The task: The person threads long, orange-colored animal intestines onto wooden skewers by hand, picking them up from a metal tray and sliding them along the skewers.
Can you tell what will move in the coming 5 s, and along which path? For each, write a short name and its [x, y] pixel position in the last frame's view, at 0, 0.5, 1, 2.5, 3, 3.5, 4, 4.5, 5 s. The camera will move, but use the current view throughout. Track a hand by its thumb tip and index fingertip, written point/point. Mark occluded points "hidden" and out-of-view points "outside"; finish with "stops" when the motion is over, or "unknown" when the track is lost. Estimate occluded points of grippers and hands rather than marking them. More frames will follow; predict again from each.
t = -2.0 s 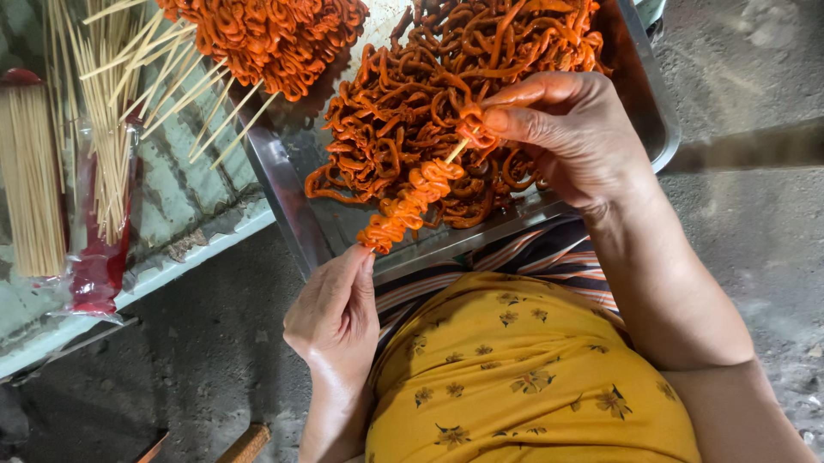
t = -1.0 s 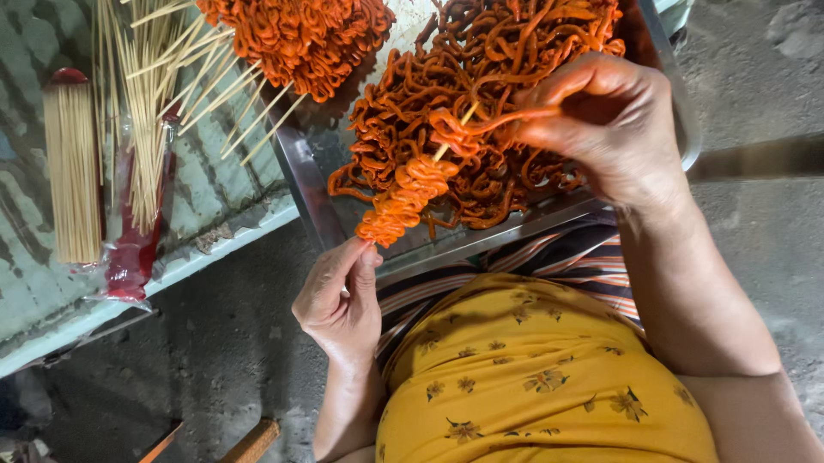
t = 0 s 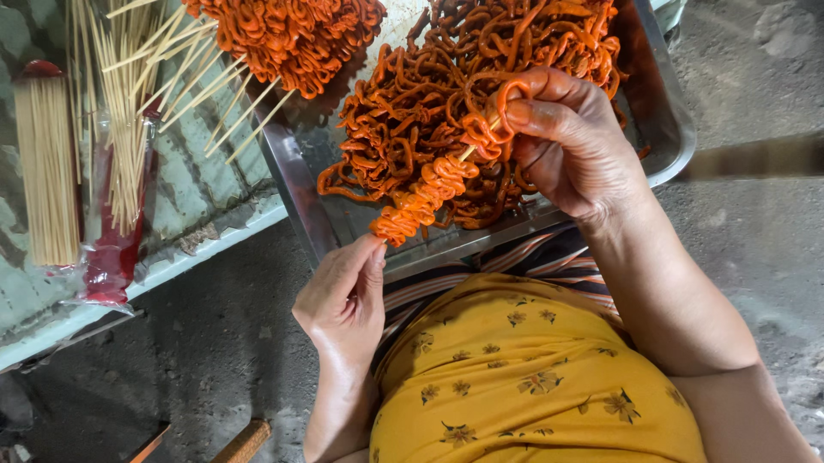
wooden skewer with orange intestines: [426, 195] [428, 190] [422, 193] [435, 186] [443, 188] [434, 186] [440, 180] [439, 177] [435, 182]
orange intestine strand: [489, 125] [494, 117] [487, 128] [497, 118] [504, 117] [497, 124] [502, 114] [489, 124] [481, 138]
right hand: [521, 112]/[517, 89] [535, 95]/[521, 92] [512, 120]/[510, 106] [544, 111]/[546, 100] [541, 104]/[538, 91] [527, 123]/[529, 118] [540, 89]/[534, 71] [526, 110]/[526, 91] [512, 125]/[513, 99]

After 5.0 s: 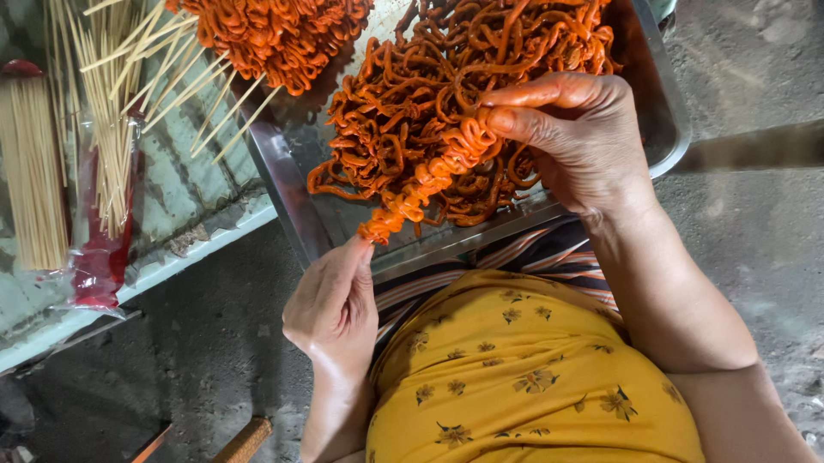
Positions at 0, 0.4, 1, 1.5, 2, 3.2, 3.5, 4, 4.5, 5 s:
wooden skewer with orange intestines: [426, 181] [432, 181] [439, 177] [434, 177] [436, 174] [443, 189] [441, 190] [435, 178] [438, 182] [441, 182]
orange intestine strand: [472, 135] [473, 128] [479, 125] [474, 110] [476, 110] [483, 138] [485, 138] [478, 125] [482, 130] [485, 133]
left hand: [368, 249]/[361, 239] [382, 256]/[373, 243] [384, 252]/[374, 239] [382, 248]/[373, 240] [381, 251]/[371, 244] [389, 256]/[384, 247] [386, 259]/[380, 247] stops
right hand: [504, 121]/[504, 94] [493, 116]/[494, 88] [525, 93]/[497, 89] [524, 103]/[515, 81] [524, 104]/[521, 83] [525, 115]/[477, 74] [506, 108]/[476, 106] [527, 113]/[520, 95] [522, 118]/[520, 96] [523, 123]/[521, 100]

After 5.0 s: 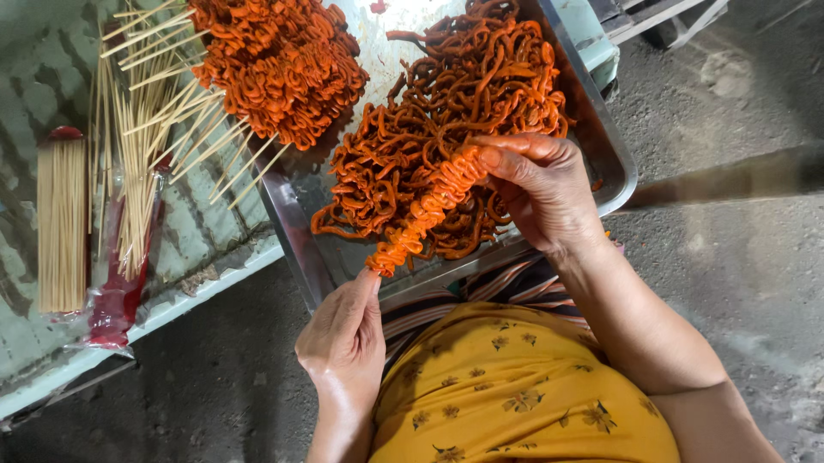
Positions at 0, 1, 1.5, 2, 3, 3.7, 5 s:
wooden skewer with orange intestines: [426, 212] [430, 205] [433, 194] [438, 206] [437, 186] [452, 157] [354, 110]
orange intestine strand: [463, 168] [462, 162] [462, 153] [462, 170] [466, 144] [484, 112] hidden
left hand: [372, 283]/[366, 270] [387, 272]/[381, 260] [390, 263]/[383, 254] [399, 265]/[394, 256] [388, 258]/[384, 244] [393, 247]/[389, 235] [296, 207]/[307, 191]
right hand: [496, 159]/[494, 140] [468, 174]/[469, 143] [445, 198]/[436, 149] [480, 150]/[463, 137] [470, 141]/[469, 112] [447, 184]/[442, 149] [494, 178]/[486, 147]

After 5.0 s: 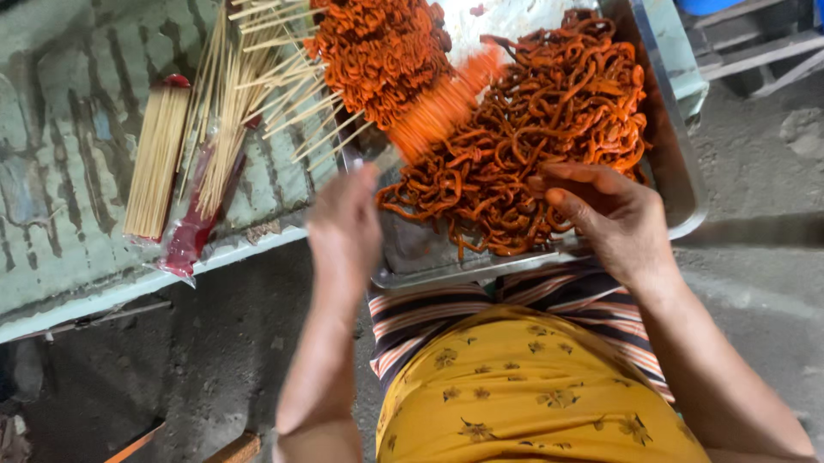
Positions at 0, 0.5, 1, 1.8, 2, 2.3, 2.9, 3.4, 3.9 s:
wooden skewer with orange intestines: [435, 111] [381, 52] [378, 54] [534, 151] [532, 153] [538, 150] [527, 156] [433, 121] [360, 70]
left hand: [360, 187]/[375, 175] [297, 129]/[292, 95] [303, 89]/[310, 82] [418, 202]/[425, 182] [420, 202]/[425, 185] [422, 207]/[429, 187] [424, 208]/[424, 192] [353, 172]/[361, 164] [263, 144]/[254, 130]
right hand: [554, 197]/[550, 169] [545, 216]/[545, 185] [549, 218]/[551, 192] [506, 170]/[514, 139] [501, 170]/[511, 138] [486, 187]/[491, 147] [532, 166]/[525, 132] [528, 214]/[530, 169] [523, 224]/[520, 209]

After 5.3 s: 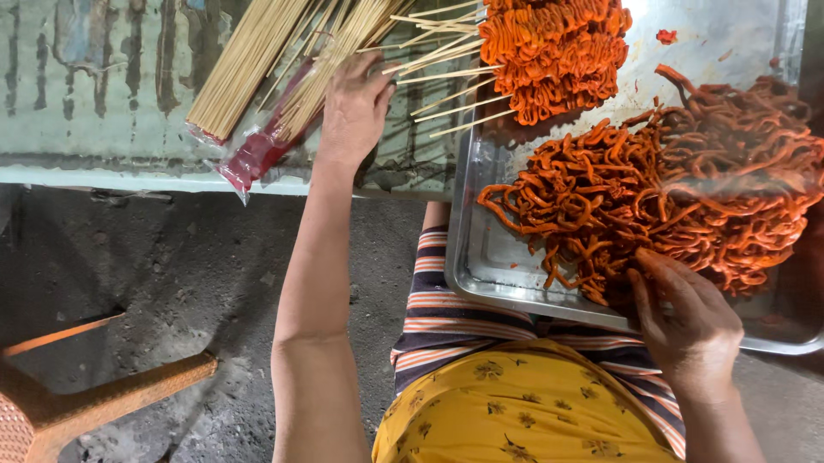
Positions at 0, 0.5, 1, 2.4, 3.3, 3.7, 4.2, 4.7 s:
bare wooden skewer: hidden hidden hidden hidden hidden [314, 107] [374, 149] [450, 204]
left hand: [389, 85]/[395, 66] [433, 74]/[446, 31] [389, 69]/[391, 52] [342, 85]/[343, 70] [395, 105]/[388, 101] [333, 140]/[334, 143] [323, 146]/[310, 135] [427, 246]/[429, 239]
right hand: [633, 262]/[645, 248] [630, 268]/[642, 250] [629, 274]/[641, 258] [630, 277]/[639, 259] [617, 276]/[626, 254] [616, 257]/[624, 238] [616, 260]/[620, 240] [603, 251]/[614, 238]

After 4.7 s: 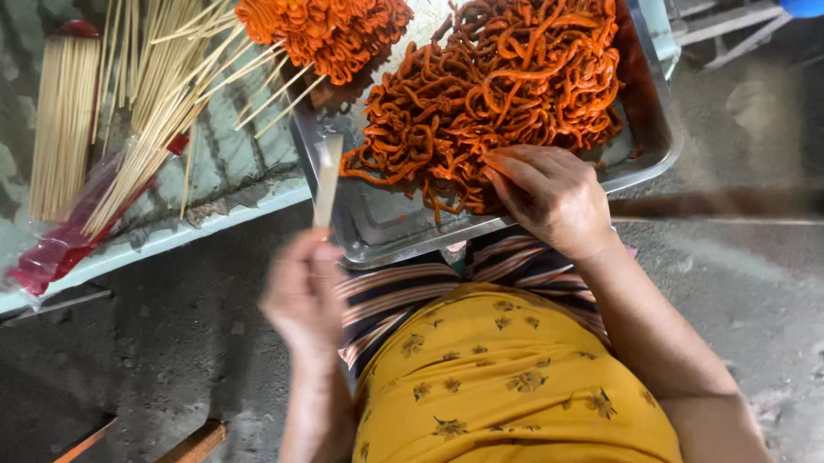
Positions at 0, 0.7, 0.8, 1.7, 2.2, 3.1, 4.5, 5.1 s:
bare wooden skewer: [327, 193] [346, 210] [345, 213] [353, 220] [351, 219] [354, 218] [374, 222] [373, 239]
orange intestine strand: hidden hidden hidden hidden hidden [477, 198] [435, 143] [441, 147]
left hand: [324, 245]/[323, 237] [350, 236]/[348, 223] [351, 236]/[348, 222] [358, 241]/[354, 229] [359, 240]/[354, 226] [359, 240]/[353, 224] [364, 245]/[353, 233] [377, 246]/[366, 225]
right hand: [492, 174]/[493, 158] [536, 93]/[538, 69] [533, 113]/[538, 96] [484, 214]/[469, 190] [473, 219]/[468, 197] [480, 206]/[479, 185] [462, 133]/[450, 117] [456, 138]/[445, 122]

